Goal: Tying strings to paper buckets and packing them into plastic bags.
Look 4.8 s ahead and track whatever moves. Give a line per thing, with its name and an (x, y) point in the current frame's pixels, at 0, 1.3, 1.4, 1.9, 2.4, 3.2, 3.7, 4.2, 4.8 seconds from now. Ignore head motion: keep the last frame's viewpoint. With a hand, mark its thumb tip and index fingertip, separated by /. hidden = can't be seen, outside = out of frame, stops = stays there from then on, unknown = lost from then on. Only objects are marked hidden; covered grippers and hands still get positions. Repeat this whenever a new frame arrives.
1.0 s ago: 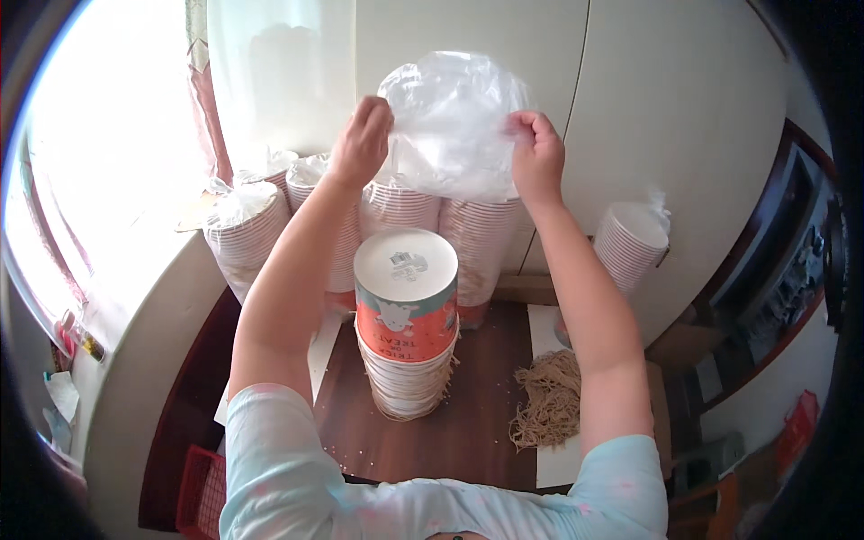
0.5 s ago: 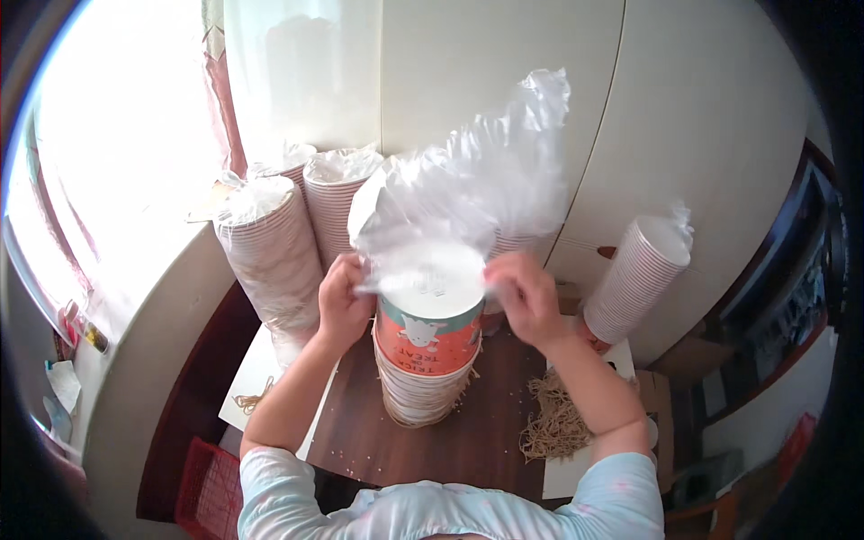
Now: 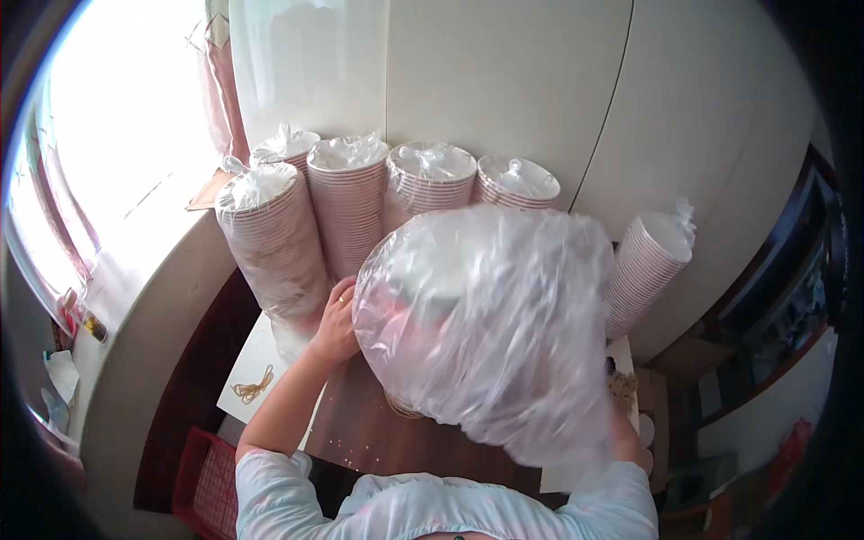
clear plastic bag: (486, 324) (471, 317) (473, 324) (430, 336) (401, 323) (421, 313) (416, 314) (500, 339) (457, 387)
stack of orange paper buckets with string handles: (425, 331) (425, 331) (425, 331) (425, 331) (425, 331) (423, 329) (424, 325) (487, 344) (455, 360)
left hand: (377, 321)/(381, 300) (367, 322)/(373, 323) (367, 324)/(374, 323) (375, 352)/(376, 347) (359, 338)/(366, 332) (367, 336)/(379, 311) (362, 370)/(367, 371) (368, 358)/(373, 351) (530, 334)/(507, 321)
right hand: (513, 318)/(509, 301) (469, 350)/(464, 343) (469, 356)/(464, 349) (465, 375)/(463, 368) (478, 293)/(467, 275) (475, 319)/(460, 311) (430, 304)/(441, 250) (619, 339)/(613, 320) (471, 409)/(450, 407)

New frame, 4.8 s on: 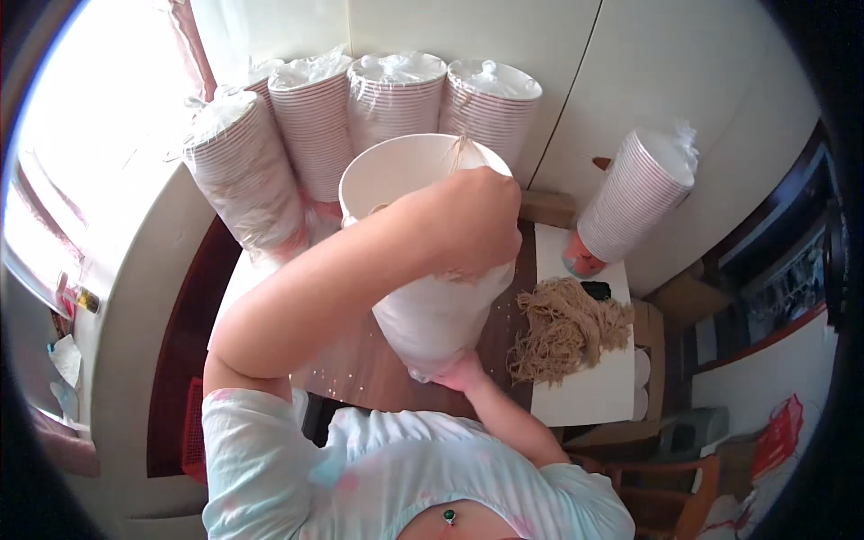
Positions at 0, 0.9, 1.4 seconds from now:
clear plastic bag: (435, 308) (437, 353) (434, 360)
stack of orange paper buckets with string handles: (429, 277) (456, 298) (456, 298)
left hand: (501, 243)/(475, 228) (408, 339)/(398, 316) (391, 341)/(392, 329)
right hand: (457, 334)/(436, 331) (562, 254)/(554, 262) (574, 275)/(579, 268)

